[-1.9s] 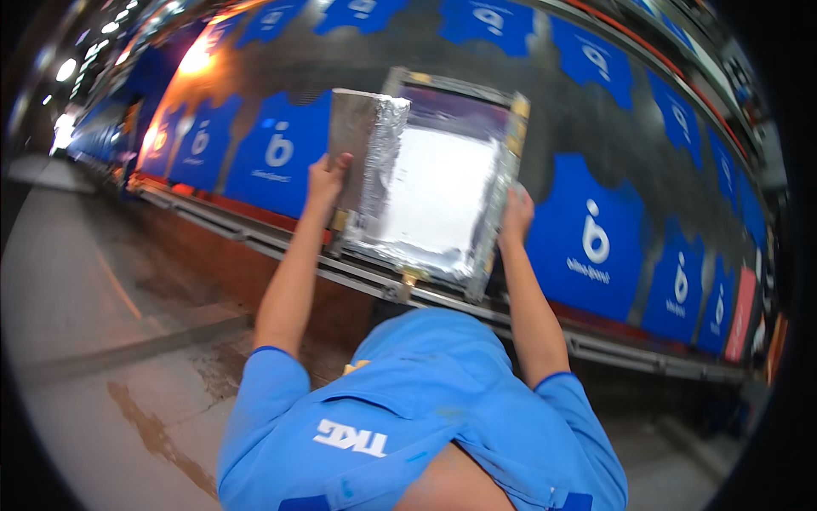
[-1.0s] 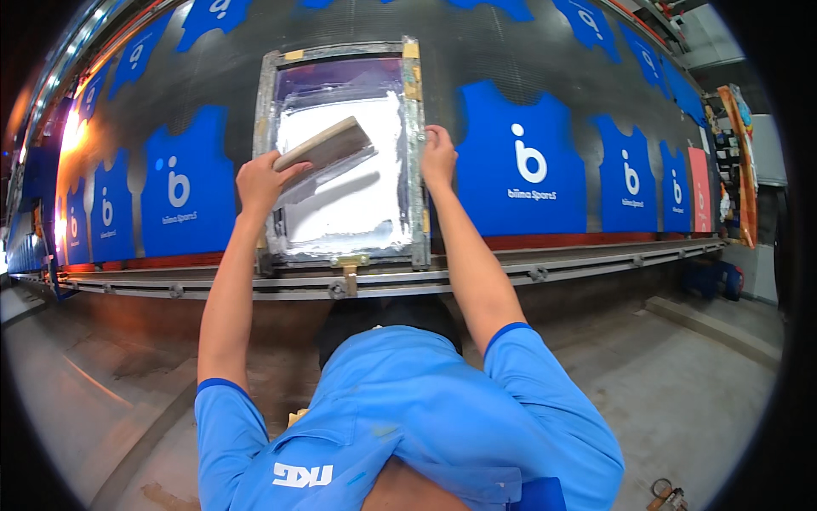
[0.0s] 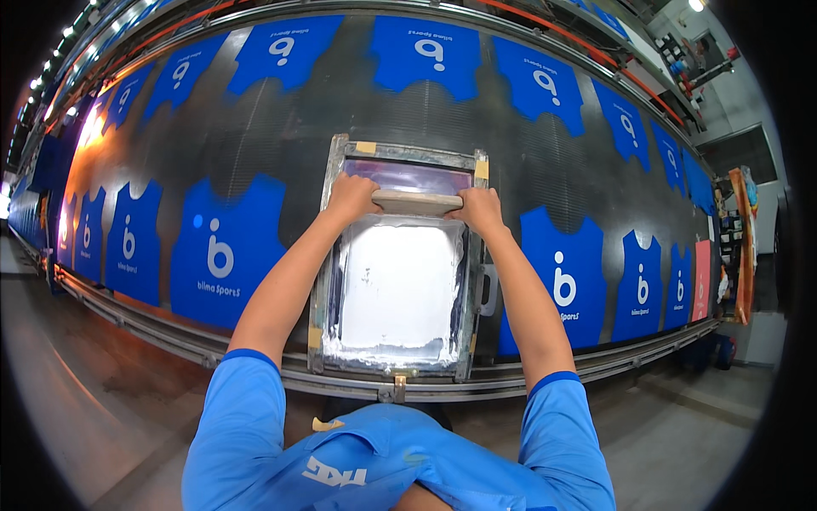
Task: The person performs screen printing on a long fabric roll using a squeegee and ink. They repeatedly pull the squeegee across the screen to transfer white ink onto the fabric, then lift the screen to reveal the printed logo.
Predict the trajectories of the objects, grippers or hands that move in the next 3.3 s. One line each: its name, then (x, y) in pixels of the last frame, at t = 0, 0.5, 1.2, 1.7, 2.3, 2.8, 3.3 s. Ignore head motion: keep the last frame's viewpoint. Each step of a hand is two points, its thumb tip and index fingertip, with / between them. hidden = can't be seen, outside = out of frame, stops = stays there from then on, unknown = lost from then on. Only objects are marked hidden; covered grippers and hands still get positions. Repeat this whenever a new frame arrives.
wooden-handled squeegee: (414, 202) (406, 311) (416, 226) (416, 236) (407, 290) (413, 288) (427, 215)
metal-framed printing screen: (402, 259) (402, 259) (402, 259) (402, 259) (402, 259) (402, 259) (418, 265)
left hand: (380, 213)/(372, 199) (372, 315)/(369, 308) (376, 238)/(377, 223) (375, 243)/(376, 232) (389, 299)/(372, 285) (408, 286)/(387, 268) (405, 226)/(409, 211)
right hand: (445, 219)/(457, 207) (447, 316)/(449, 308) (457, 239)/(465, 225) (455, 246)/(465, 238) (439, 295)/(445, 285) (455, 270)/(455, 261) (501, 254)/(496, 254)

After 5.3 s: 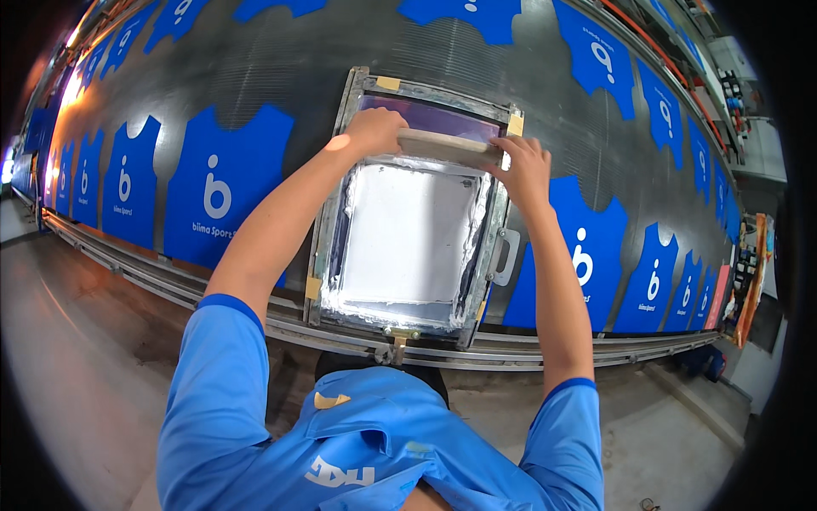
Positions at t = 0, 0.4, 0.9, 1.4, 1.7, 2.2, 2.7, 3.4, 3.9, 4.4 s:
wooden-handled squeegee: (442, 148) (423, 199) (397, 299) (432, 145) (431, 143) (399, 291) (414, 264) (436, 189) (430, 288) (397, 292)
metal-framed printing screen: (415, 211) (415, 211) (415, 211) (415, 211) (415, 211) (415, 211) (415, 211) (420, 228) (434, 206) (406, 210)
left hand: (396, 155)/(402, 138) (381, 201)/(384, 189) (350, 297)/(369, 281) (385, 147)/(393, 131) (384, 144)/(392, 130) (360, 289)/(368, 278) (401, 268)/(385, 241) (414, 197)/(413, 183) (387, 296)/(409, 280) (355, 295)/(366, 278)
right hand: (490, 172)/(499, 151) (457, 212)/(471, 206) (445, 310)/(437, 295) (471, 160)/(484, 153) (468, 157)/(482, 150) (446, 301)/(445, 290) (447, 269)/(461, 259) (499, 233)/(494, 232) (527, 196)/(521, 193) (502, 220)/(496, 216)

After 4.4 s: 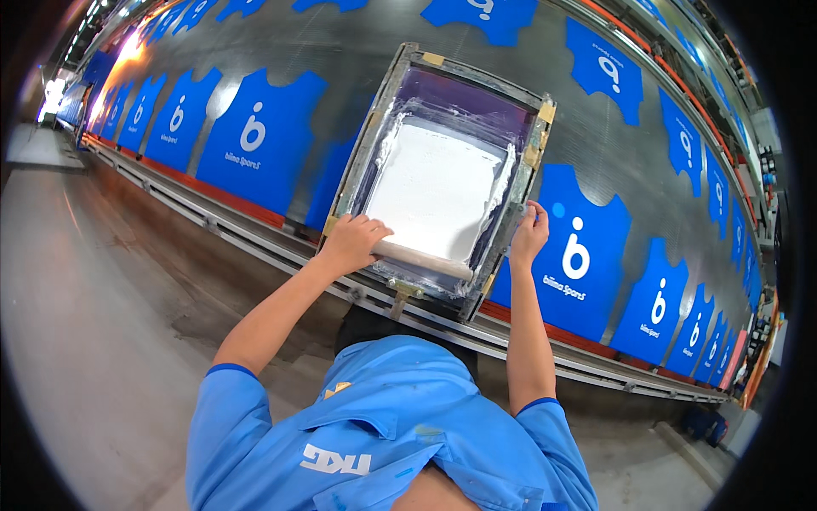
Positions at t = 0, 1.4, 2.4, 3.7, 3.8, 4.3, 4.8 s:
wooden-handled squeegee: (416, 261) (443, 196) (470, 119) (422, 240) (420, 233) (459, 118) (449, 165)
left hand: (373, 257)/(388, 241) (400, 191)/(407, 182) (425, 115)/(433, 103) (411, 239)/(396, 215) (412, 227)/(398, 212) (435, 122)/(429, 100) (407, 164)/(423, 154)
right hand: (533, 207)/(528, 204) (476, 215)/(486, 207) (505, 138)/(519, 132) (448, 246)/(465, 239) (452, 233)/(464, 224) (524, 205)/(524, 198) (529, 202)/(530, 194)

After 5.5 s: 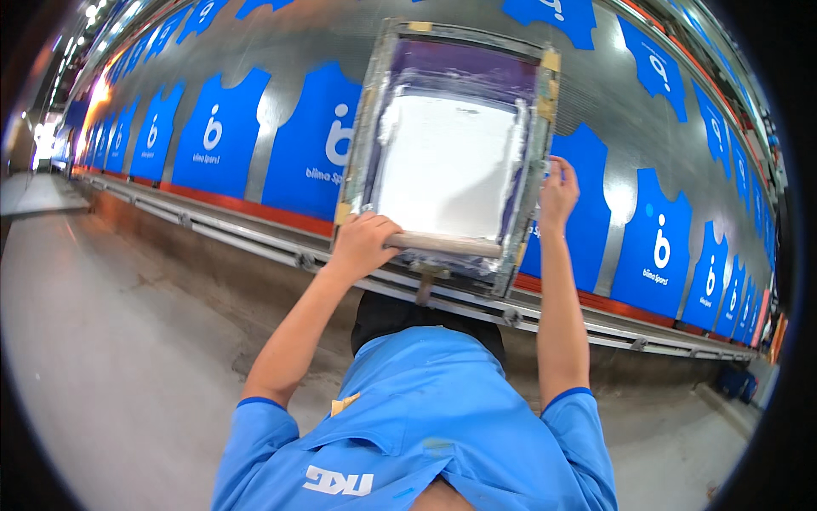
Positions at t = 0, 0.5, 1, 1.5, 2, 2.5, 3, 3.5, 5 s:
wooden-handled squeegee: (431, 247) (510, 196) (411, 6) outside (317, 117) (475, 252) (542, 87) (520, 172) (494, 214)
metal-framed printing screen: (448, 153) (541, 101) (403, 28) (527, 147) stops
left hand: (395, 249)/(399, 233) (462, 199)/(484, 180) (377, 9)/(379, 6) outside (278, 124)/(287, 117) (420, 251)/(440, 236) (499, 79)/(502, 69) (474, 162)/(484, 157) (486, 215)/(463, 197)
right hand: (556, 162)/(549, 159) (595, 128)/(590, 128) (483, 34)/(483, 37) outside (354, 123)/(360, 113) (518, 269)/(516, 251) (578, 106)/(586, 102) (558, 188)/(566, 180) (524, 216)/(527, 207)

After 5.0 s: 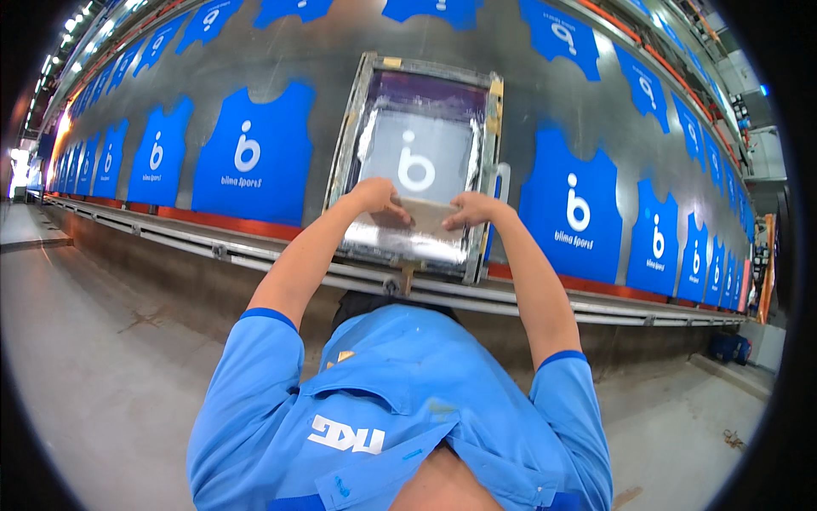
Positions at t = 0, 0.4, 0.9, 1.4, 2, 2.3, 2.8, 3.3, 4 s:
wooden-handled squeegee: (416, 222) (428, 134) (432, 174) (427, 254) (422, 229) (426, 227) (416, 203) (416, 210) (436, 148)
metal-framed printing screen: (417, 164) (417, 164) (423, 185) (420, 182) (429, 173) (418, 171) (427, 180) (429, 180) (431, 175)
left hand: (406, 224)/(386, 206) (420, 143)/(392, 128) (406, 179)/(409, 168) (388, 255)/(407, 243) (404, 237)/(390, 224) (421, 238)/(393, 221) (405, 215)/(379, 195) (409, 221)/(383, 200) (408, 155)/(401, 147)
right hand: (445, 222)/(452, 212) (507, 195)/(513, 189) (510, 183)/(506, 179) (511, 165)/(510, 161) (506, 167)/(502, 165) (498, 163)/(496, 160) (502, 165)/(499, 163) (506, 164)/(503, 161) (504, 175)/(502, 172)

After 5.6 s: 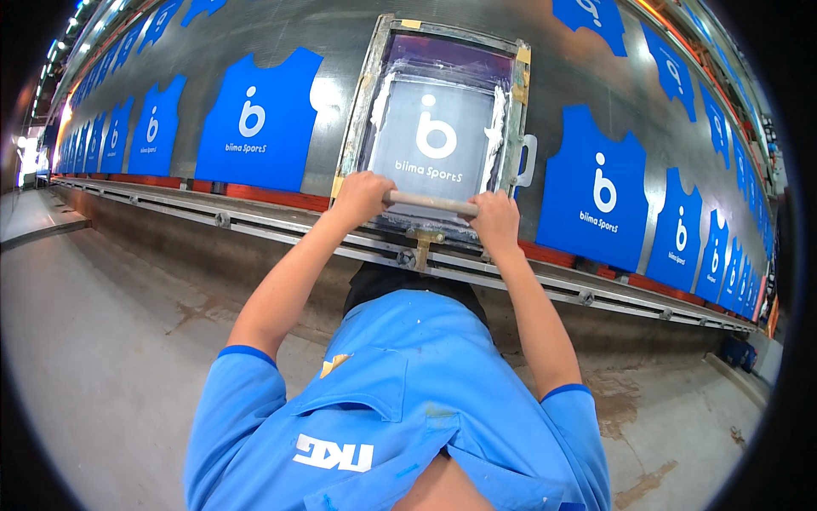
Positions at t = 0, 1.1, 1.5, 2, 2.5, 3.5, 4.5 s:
wooden-handled squeegee: (429, 204) (454, 70) (456, 60) (429, 200) (435, 158) (466, 91) (425, 228)
metal-framed printing screen: (437, 130) (437, 130) (437, 130) (437, 130) (437, 130) (441, 145) (425, 146)
left hand: (381, 204)/(390, 193) (409, 75)/(411, 64) (408, 61)/(405, 53) (386, 188)/(392, 182) (390, 164)/(396, 151) (451, 101)/(435, 84) (385, 230)/(400, 218)
right hand: (473, 217)/(470, 205) (488, 87)/(502, 74) (491, 79)/(504, 67) (476, 207)/(479, 193) (472, 172)/(480, 158) (529, 167)/(527, 164) (518, 147)/(514, 146)

